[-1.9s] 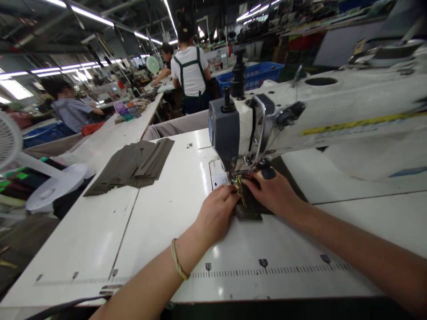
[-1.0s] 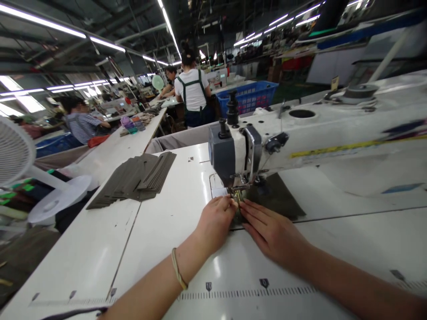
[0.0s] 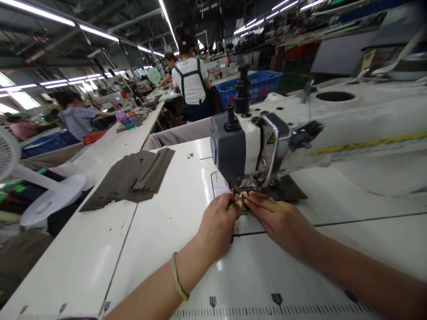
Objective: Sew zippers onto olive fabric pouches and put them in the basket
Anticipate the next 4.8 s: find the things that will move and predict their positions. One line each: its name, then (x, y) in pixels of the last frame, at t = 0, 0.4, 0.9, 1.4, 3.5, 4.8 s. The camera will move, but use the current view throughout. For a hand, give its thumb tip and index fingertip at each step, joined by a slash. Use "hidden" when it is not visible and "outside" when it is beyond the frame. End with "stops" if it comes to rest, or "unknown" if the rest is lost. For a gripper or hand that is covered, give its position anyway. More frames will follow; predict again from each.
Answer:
olive zippered fabric pouch: (282, 188) (283, 188) (283, 186) (282, 185) (301, 233) (298, 226)
right hand: (255, 209)/(242, 203) (258, 206)/(246, 202) (256, 200)/(246, 202) (256, 199)/(249, 196) (304, 190)/(303, 195) (255, 203)/(240, 202)

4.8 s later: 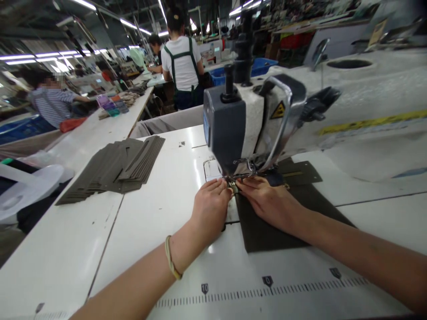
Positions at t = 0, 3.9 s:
left hand: (232, 193)/(234, 195) outside/(304, 299)

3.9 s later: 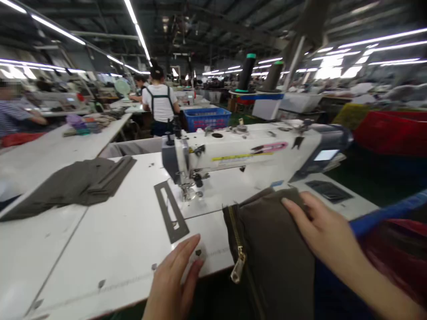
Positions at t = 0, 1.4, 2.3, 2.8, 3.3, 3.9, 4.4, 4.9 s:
olive zippered fabric pouch: (272, 253) (257, 232) (227, 227) (228, 226) (228, 224) (222, 221) (219, 224) (215, 225)
olive slotted zipper facing strip: (171, 211) (171, 211) (171, 211) (171, 211) (170, 214) (177, 264) (177, 263) (175, 260)
left hand: (198, 261)/(202, 239) (213, 227)/(216, 228) (216, 260)/(199, 204) (213, 260)/(201, 205) (186, 272)/(170, 213) (155, 294)/(170, 247) (168, 260)/(173, 237) (158, 245)/(170, 229)

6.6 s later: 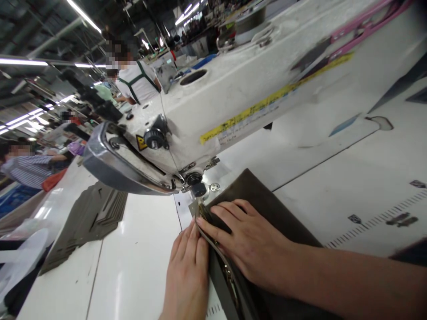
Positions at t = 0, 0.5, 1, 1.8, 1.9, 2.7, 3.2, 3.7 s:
olive zippered fabric pouch: (257, 236) (260, 242) (255, 242) (247, 221) (247, 223) (240, 210) (241, 221) (237, 208)
olive slotted zipper facing strip: (223, 265) (221, 261) (225, 254) (223, 245) (223, 244) (218, 227) (210, 229) (210, 221)
left hand: (201, 252)/(209, 230) (201, 253)/(209, 234) (204, 232)/(209, 221) (200, 222)/(206, 213) (201, 221)/(207, 213) (199, 211)/(203, 208) (203, 239)/(208, 228) (201, 228)/(206, 223)
right hand: (217, 243)/(199, 222) (222, 250)/(204, 226) (227, 233)/(205, 216) (225, 223)/(206, 208) (223, 222)/(207, 208) (216, 211)/(200, 200) (234, 280)/(220, 268) (231, 259)/(216, 254)

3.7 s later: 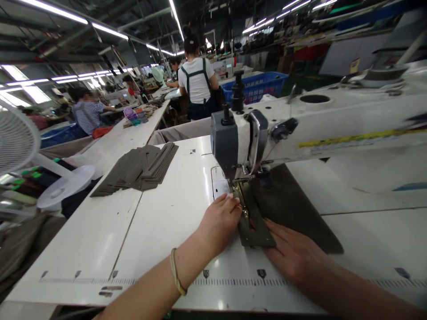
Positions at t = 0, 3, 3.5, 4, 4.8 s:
olive zippered fabric pouch: (284, 209) (280, 196) (279, 191) (277, 183) (275, 180)
olive slotted zipper facing strip: (248, 211) (244, 200) (243, 198) (242, 191) (240, 188)
left hand: (241, 212)/(243, 211) (236, 214)/(244, 205) (236, 217)/(243, 213) (236, 201)/(238, 201) (234, 195)/(235, 196)

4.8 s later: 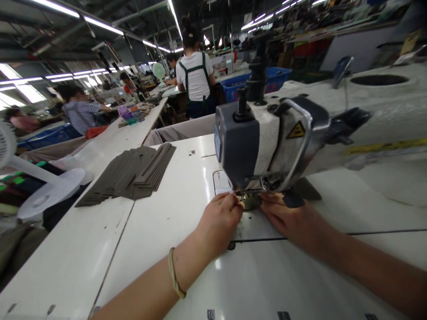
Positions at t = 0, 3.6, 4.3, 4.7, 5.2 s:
olive zippered fabric pouch: (294, 190) (318, 240) (314, 246) stops
olive slotted zipper facing strip: (250, 198) (286, 198) (297, 196) stops
left hand: (242, 208)/(243, 207) (250, 217)/(248, 212) (244, 211)/(246, 211) stops

